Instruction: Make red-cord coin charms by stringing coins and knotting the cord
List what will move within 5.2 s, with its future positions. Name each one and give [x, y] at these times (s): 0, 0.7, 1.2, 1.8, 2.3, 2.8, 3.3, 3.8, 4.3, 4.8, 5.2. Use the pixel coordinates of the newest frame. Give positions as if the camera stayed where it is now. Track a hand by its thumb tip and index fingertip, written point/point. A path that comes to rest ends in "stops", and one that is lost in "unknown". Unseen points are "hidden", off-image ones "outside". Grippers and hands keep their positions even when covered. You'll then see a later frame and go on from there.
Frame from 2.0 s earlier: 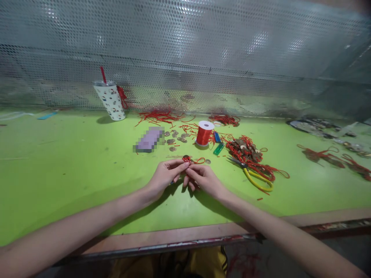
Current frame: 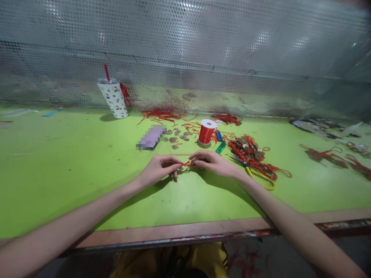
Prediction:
left hand: [185, 167]/[184, 168] [184, 164]/[181, 166] [181, 161]/[179, 165] [185, 167]/[183, 169] [187, 171]/[185, 175] [185, 165]/[183, 168] [184, 167]/[186, 163] [183, 171]/[189, 167] [181, 171]/[187, 170] [183, 166]/[187, 159] [184, 165]/[185, 162]
right hand: [194, 162]/[189, 161] [192, 164]/[187, 163] [190, 171]/[186, 168] [189, 165]/[188, 168] [190, 163]/[190, 167] [188, 163]/[189, 164] stops

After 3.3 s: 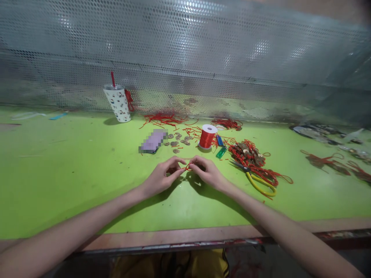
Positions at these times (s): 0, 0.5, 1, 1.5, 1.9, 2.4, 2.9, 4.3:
left hand: [185, 170]/[187, 167] [184, 175]/[190, 171] [182, 175]/[188, 174] [184, 170]/[188, 163] [185, 169]/[186, 166] [186, 168]/[185, 177] [181, 163]/[181, 173] [190, 192]/[191, 199]

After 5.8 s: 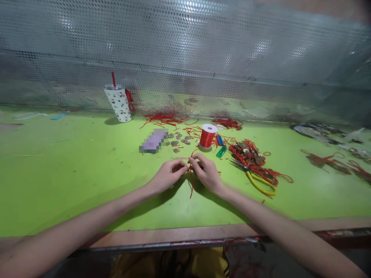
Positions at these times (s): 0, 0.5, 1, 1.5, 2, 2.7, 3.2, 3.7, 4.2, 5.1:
left hand: [192, 168]/[188, 173] [191, 167]/[187, 171] [189, 166]/[186, 168] [189, 165]/[185, 168] [194, 172]/[189, 173] [196, 179]/[185, 181] [193, 172]/[187, 175] [191, 173]/[187, 176] [191, 169]/[187, 173] [189, 168]/[186, 172]

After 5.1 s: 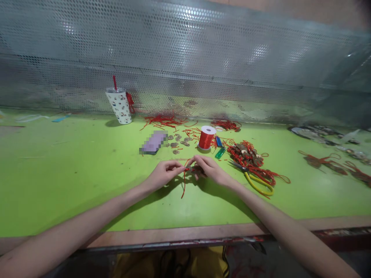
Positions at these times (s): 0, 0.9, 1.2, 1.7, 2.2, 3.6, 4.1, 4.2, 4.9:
red-cord coin charm: [188, 169] [187, 164] [186, 165] [188, 171] [186, 165] [185, 164] stops
left hand: [188, 168]/[185, 173] [183, 167]/[181, 169] [182, 167]/[180, 170] [183, 178]/[186, 179] [187, 181]/[191, 180] [183, 179]/[187, 179] [188, 178]/[192, 178] [189, 178]/[192, 179] [185, 183]/[186, 184]
right hand: [193, 157]/[189, 168] [193, 161]/[197, 168] [192, 162]/[193, 165] [188, 165]/[191, 166] [181, 159]/[184, 160] [193, 172]/[183, 165] [194, 177]/[185, 166] [195, 175]/[185, 166] [192, 175]/[182, 169]

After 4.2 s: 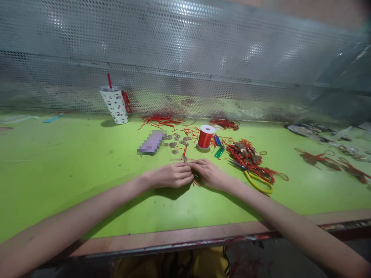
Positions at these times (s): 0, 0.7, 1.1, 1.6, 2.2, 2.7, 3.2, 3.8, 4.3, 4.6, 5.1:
small brass coin: hidden hidden hidden hidden hidden hidden hidden [210, 163] [193, 166] [189, 171] [187, 173]
left hand: [189, 178]/[192, 179] [186, 183]/[186, 184] [185, 184]/[188, 188] [183, 181]/[190, 182] [187, 176]/[190, 178] [185, 182]/[189, 187] [186, 183]/[189, 187] [187, 181]/[189, 182] [190, 178]/[189, 179] stops
right hand: [195, 175]/[185, 166] [192, 175]/[182, 169] [193, 175]/[181, 168] [193, 174]/[182, 168] [193, 174]/[182, 168] [192, 175]/[181, 168] [204, 160]/[198, 159] [210, 165]/[211, 164] [193, 165]/[191, 165] [189, 168]/[186, 170] [189, 170]/[189, 169]

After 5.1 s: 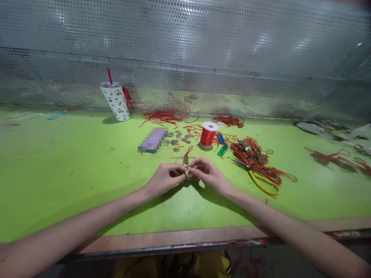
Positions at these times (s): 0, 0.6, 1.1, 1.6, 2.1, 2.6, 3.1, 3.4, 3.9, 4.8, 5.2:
left hand: [193, 176]/[191, 177] [190, 175]/[189, 174] [189, 175]/[189, 175] [189, 179]/[186, 175] [187, 176]/[185, 176] [186, 174]/[185, 173] [184, 175]/[188, 176] [184, 177]/[187, 178] [185, 180]/[188, 181] [190, 179]/[183, 180] [189, 182]/[185, 181]
right hand: [190, 169]/[190, 168] [189, 171]/[191, 171] [188, 173]/[190, 175] [189, 174]/[190, 177] [189, 176]/[189, 177] [188, 178]/[189, 180] [195, 170]/[194, 176] [191, 177]/[189, 180] [182, 192]/[192, 186] [190, 173]/[192, 177] [188, 174]/[191, 177]

